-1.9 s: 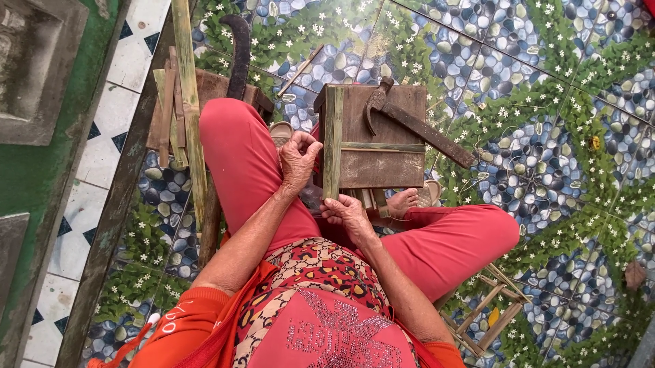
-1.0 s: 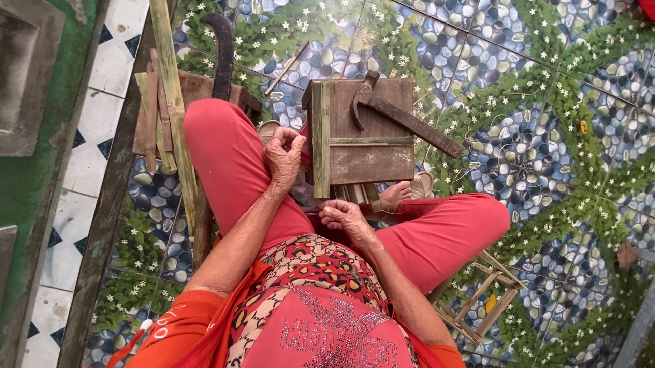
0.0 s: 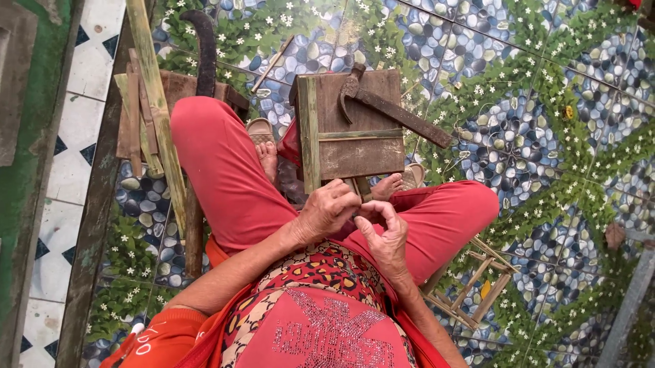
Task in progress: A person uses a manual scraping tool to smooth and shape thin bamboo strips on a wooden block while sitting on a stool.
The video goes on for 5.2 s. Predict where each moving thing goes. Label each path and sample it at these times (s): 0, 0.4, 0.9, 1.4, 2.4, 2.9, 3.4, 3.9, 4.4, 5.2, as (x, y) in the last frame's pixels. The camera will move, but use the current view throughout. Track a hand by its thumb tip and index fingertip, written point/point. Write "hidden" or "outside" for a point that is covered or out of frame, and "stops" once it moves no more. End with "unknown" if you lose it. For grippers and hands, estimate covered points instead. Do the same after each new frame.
bamboo stool frame: (469, 283) (469, 283) (471, 279) (473, 280) (494, 284) (599, 245) (510, 127) (400, 71) (367, 82) (363, 99)
left hand: (357, 204)/(359, 206) (360, 208)/(361, 209) (364, 219)/(365, 220) (363, 223)/(361, 224) (364, 226)/(365, 226) (359, 133)/(366, 139) (318, 21)/(314, 25) (280, 11)/(266, 18) (258, 48)/(260, 57) (264, 71)/(266, 69)
right hand: (353, 216)/(362, 205) (509, 233)/(510, 232) (437, 252)/(452, 259) (432, 259)/(436, 261) (517, 307)/(518, 306) outside (614, 114)/(608, 83) (454, 132)/(456, 108) (383, 168)/(383, 162) (377, 191)/(366, 184)

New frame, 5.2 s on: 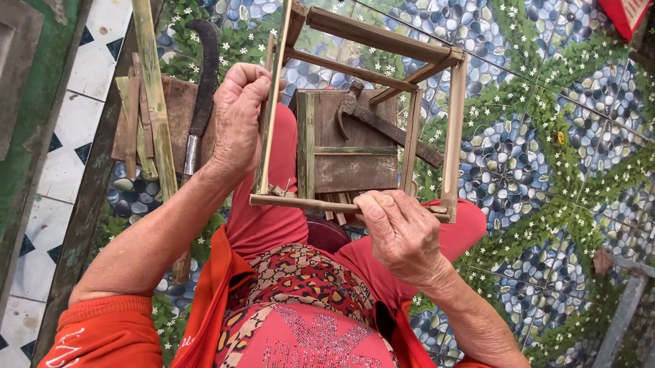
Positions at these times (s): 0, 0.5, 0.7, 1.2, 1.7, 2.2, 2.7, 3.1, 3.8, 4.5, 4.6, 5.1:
bamboo stool frame: (360, 114) (359, 113) (361, 114) (360, 110) (359, 110) (357, 114) (354, 115) (352, 116) (351, 116) (354, 118) (354, 117) (371, 104)
left hand: (266, 80)/(268, 79) (273, 81)/(274, 86) (273, 79)/(275, 84) (273, 79)/(273, 82) (265, 80)/(267, 82) (264, 82)/(264, 83) (268, 82)/(265, 84) (266, 88)/(264, 90) (264, 87)/(262, 91) (265, 86)/(264, 89) (262, 85)/(263, 87) (270, 38)/(274, 39)
right hand: (370, 204)/(360, 196) (356, 206)/(356, 194) (357, 204)/(357, 194) (352, 203)/(353, 191) (350, 206)/(351, 194) (348, 211)/(348, 198) (343, 211)/(345, 199) (340, 212)/(341, 200) (337, 211)/(339, 200) (336, 213)/(336, 202) (336, 212)/(335, 202) (366, 193)/(367, 173)

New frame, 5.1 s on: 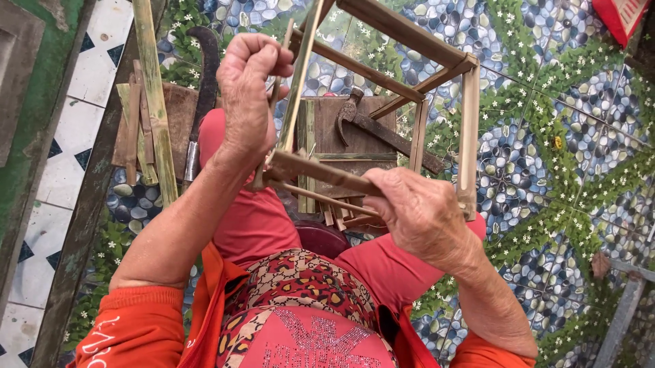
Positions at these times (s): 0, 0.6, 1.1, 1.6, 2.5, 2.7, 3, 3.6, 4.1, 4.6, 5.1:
bamboo stool frame: (370, 112) (413, 143) (551, 276) (600, 324) (452, 319) (448, 314) (450, 302) (460, 305) stops
claw hammer: (383, 133) (383, 133) (383, 133) (383, 133) (383, 133) (383, 133) (383, 133) (383, 133) (385, 137) (374, 138) (352, 163)
left hand: (271, 47)/(275, 48) (356, 12)/(368, 25) (533, 131)/(532, 137) (466, 115)/(465, 121) (344, 130)/(345, 131) (322, 129)/(325, 131) (313, 136)/(315, 133) (317, 148)/(315, 146) (303, 149)/(302, 149) (312, 159)/(310, 159) (314, 161)/(313, 162)
right hand: (365, 199)/(366, 179) (479, 231)/(495, 186) unknown

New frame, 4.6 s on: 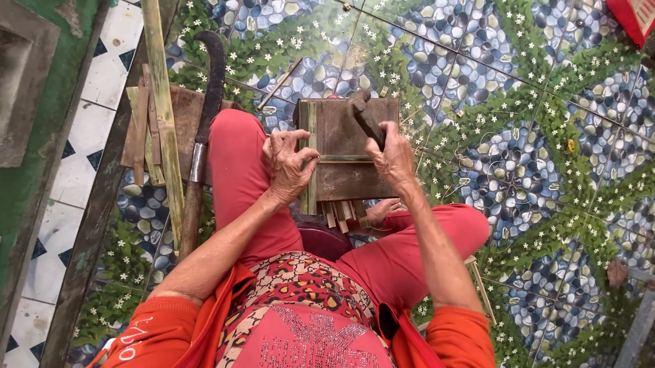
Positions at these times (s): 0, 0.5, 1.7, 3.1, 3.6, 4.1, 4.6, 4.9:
claw hammer: (376, 136) (354, 160) (344, 159) (352, 196) stops
right hand: (373, 140)/(379, 132) (330, 160)/(337, 157) (319, 162)/(329, 158) (333, 196)/(338, 192) stops

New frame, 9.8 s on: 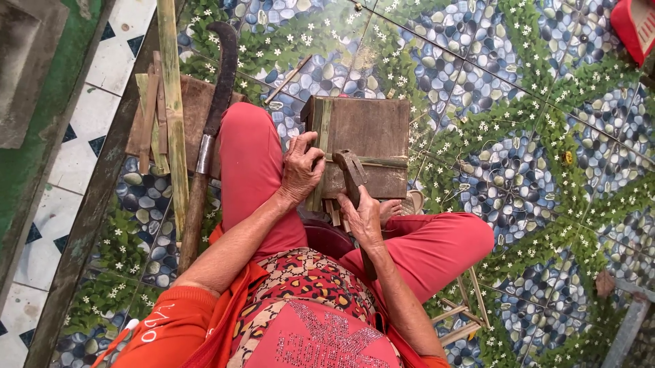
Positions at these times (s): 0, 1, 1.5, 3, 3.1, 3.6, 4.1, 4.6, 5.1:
right hand: (339, 194)/(343, 196) (337, 195)/(342, 195) (334, 193)/(339, 194) (343, 191)/(349, 193) (345, 190)/(350, 192) (335, 192)/(345, 194) (331, 191)/(339, 192) (335, 194)/(342, 188) (350, 187)/(358, 189)

